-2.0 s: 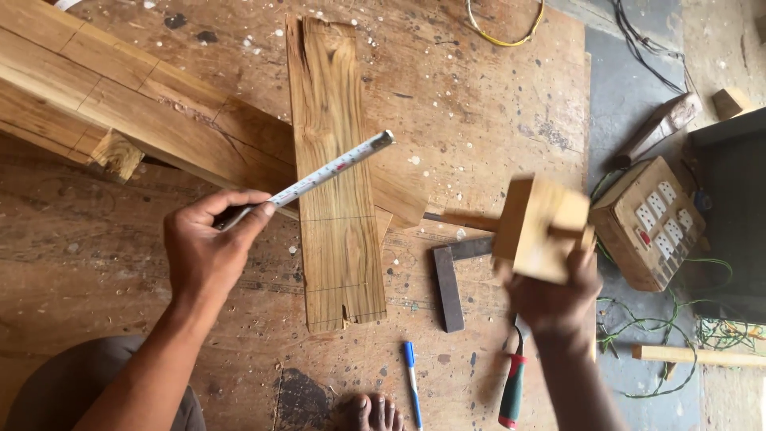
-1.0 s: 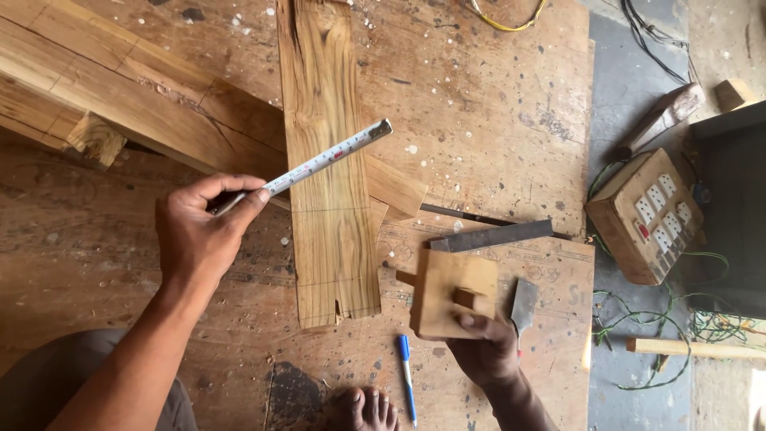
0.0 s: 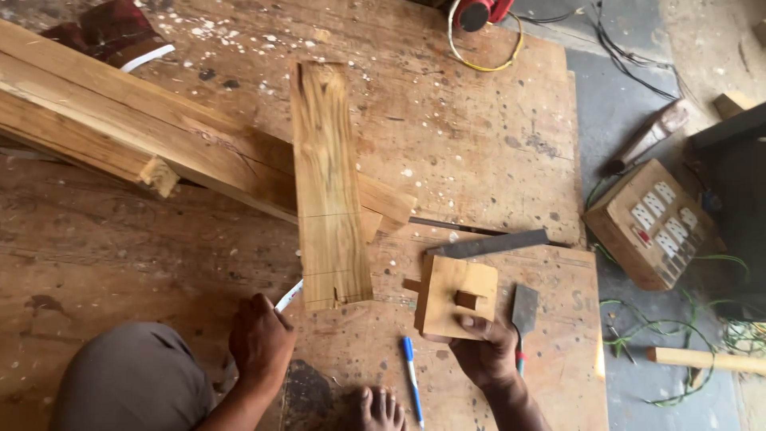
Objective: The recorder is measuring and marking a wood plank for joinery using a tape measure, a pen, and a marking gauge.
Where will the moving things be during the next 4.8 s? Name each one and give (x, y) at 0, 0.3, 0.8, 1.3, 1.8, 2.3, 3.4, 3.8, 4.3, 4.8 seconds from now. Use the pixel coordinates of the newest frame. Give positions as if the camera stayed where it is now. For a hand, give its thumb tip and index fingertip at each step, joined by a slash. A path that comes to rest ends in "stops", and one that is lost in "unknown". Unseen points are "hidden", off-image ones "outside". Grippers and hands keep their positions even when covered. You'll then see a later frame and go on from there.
white tape measure: (275, 312) (287, 315) (270, 349) stops
wooden marking gauge: (458, 298) (449, 298) (418, 319) (346, 307) (310, 292) (313, 291) (295, 287) (318, 305) (329, 310) (351, 321)
wide chisel with red and green handle: (521, 338) (521, 338) (521, 338) (521, 338) (514, 343) (434, 328) (531, 339) (387, 331) (393, 340) (510, 351)
left hand: (275, 309)/(264, 307) (277, 320)/(268, 315) (390, 365)/(364, 304) (335, 331)/(344, 271) (280, 314)/(309, 246) (315, 316)/(290, 241) (290, 315)/(273, 233) (326, 338)/(300, 240) (340, 347)/(310, 243) (361, 358)/(330, 269)
right hand: (463, 317)/(448, 287) (460, 317)/(445, 297) (418, 360)/(431, 307) (459, 331)/(470, 327) (500, 348)/(518, 348) (446, 359)/(454, 325) (501, 345)/(508, 332) (405, 354)/(411, 316) (399, 375)/(399, 348) (486, 333)/(515, 311)

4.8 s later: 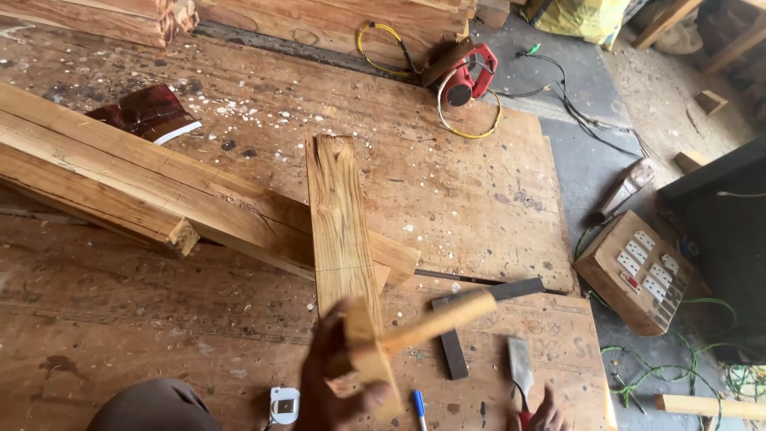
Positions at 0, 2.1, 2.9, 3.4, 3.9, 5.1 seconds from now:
wooden marking gauge: (371, 353) (449, 393) (406, 291) (408, 300) (406, 305) (388, 256)
short wooden plank: (342, 245) (337, 247) (345, 238) (341, 233) stops
left hand: (382, 387)/(350, 306) (342, 291)/(347, 293) (338, 269)/(339, 292) (332, 268)/(341, 302) (340, 262)/(341, 293) (336, 263)/(338, 299)
right hand: (498, 381)/(525, 356) (437, 420)/(447, 397) (400, 274)/(406, 293) (395, 329)/(402, 305) (380, 316)/(399, 295) (366, 273)/(383, 257)

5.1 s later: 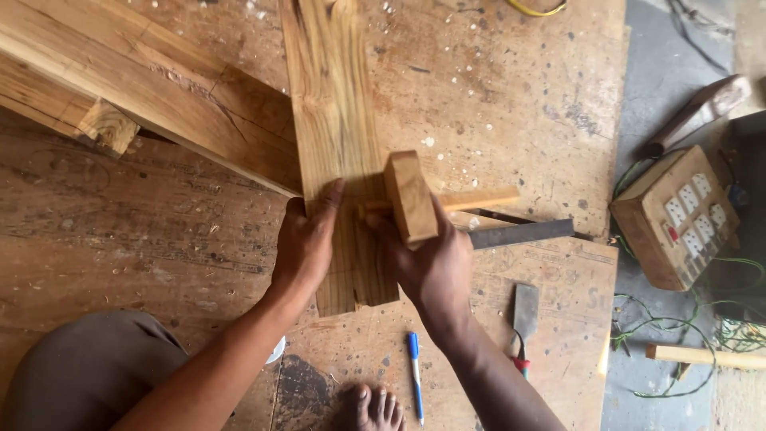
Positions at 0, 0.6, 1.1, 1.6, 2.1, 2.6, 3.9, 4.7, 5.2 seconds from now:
wooden marking gauge: (410, 200) (461, 269) (468, 314) (489, 295) (527, 256) (449, 177) (507, 187) (412, 217) (413, 240)
short wooden plank: (340, 144) (340, 137) (345, 137) (346, 131) (342, 132) (344, 134) (338, 143) (336, 126) (343, 134)
left hand: (330, 189)/(326, 236) (330, 189)/(332, 221) (375, 260)/(313, 205) (369, 222)/(332, 192) (361, 218)/(338, 198) (356, 211)/(351, 211) (350, 212)/(347, 212) (337, 182)/(329, 210) (337, 187)/(332, 211)
right hand: (375, 221)/(401, 197) (425, 291)/(452, 267) (455, 320)/(484, 299) (510, 307)/(488, 287) (513, 271)/(517, 246) (458, 197)/(472, 155) (487, 200)/(517, 178) (379, 243)/(404, 226) (378, 254)/(400, 231)

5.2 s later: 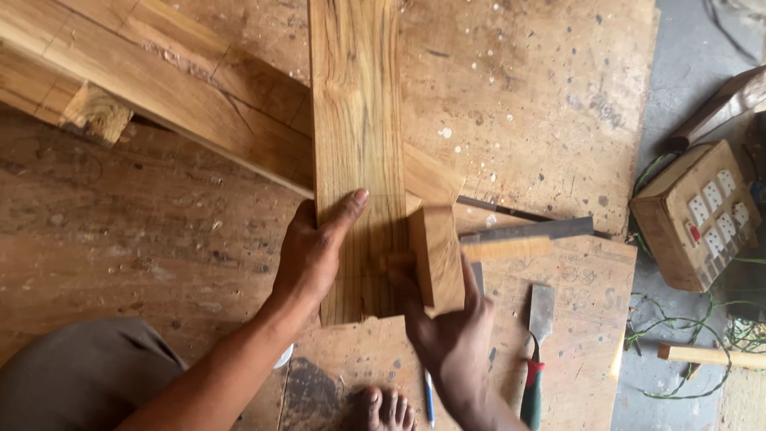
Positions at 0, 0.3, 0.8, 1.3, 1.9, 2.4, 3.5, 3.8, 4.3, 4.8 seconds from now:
wooden marking gauge: (436, 257) (431, 200) (432, 236) (464, 176) (453, 175) (459, 274) (427, 247) (426, 274) (415, 269) (414, 238)
short wooden plank: (358, 138) (356, 140) (356, 137) (359, 135) (355, 134) (359, 136) (354, 137) (353, 136) (346, 142) (347, 148)
left hand: (352, 198)/(344, 220) (350, 197)/(328, 242) (347, 198)/(353, 208) (354, 192)/(343, 219) (351, 192)/(344, 224) (351, 201)/(334, 242) (348, 199)/(353, 207) (345, 200)/(345, 196) (337, 201)/(345, 201) (334, 208)/(340, 208)
right hand: (398, 273)/(421, 247) (393, 223)/(421, 199) (398, 257)/(420, 233) (478, 193)/(501, 154) (474, 187)/(479, 152) (439, 289)/(465, 264) (389, 267)/(406, 245) (385, 287)/(409, 258) (378, 275)/(410, 240) (370, 247)/(404, 215)

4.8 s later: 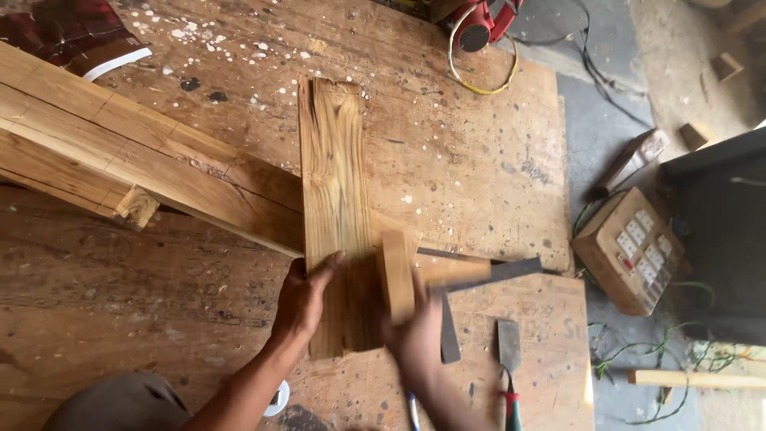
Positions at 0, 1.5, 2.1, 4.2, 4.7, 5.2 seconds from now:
wooden marking gauge: (396, 275) (391, 265) (400, 250) hidden (448, 335) (462, 317)
left hand: (331, 262)/(336, 264) (339, 173)/(275, 130) (339, 164)/(270, 122) unknown
right hand: (364, 286)/(387, 259) (369, 285)/(392, 247) (374, 271)/(391, 242) unknown

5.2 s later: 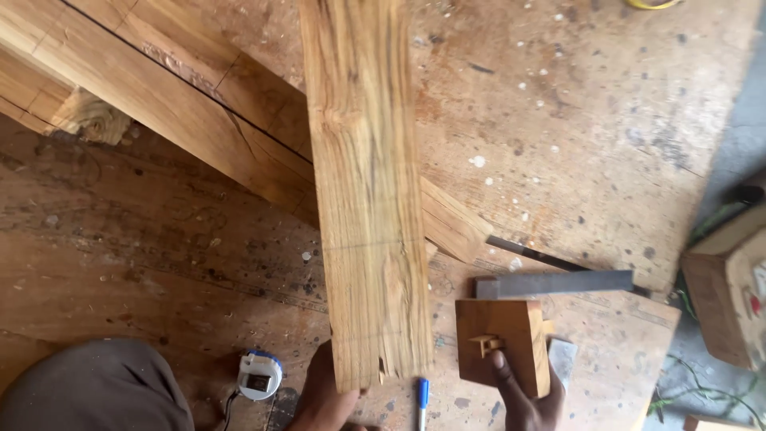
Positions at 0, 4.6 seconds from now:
short wooden plank: (367, 180) (382, 229)
left hand: (367, 390)/(369, 413) (272, 160)/(343, 143)

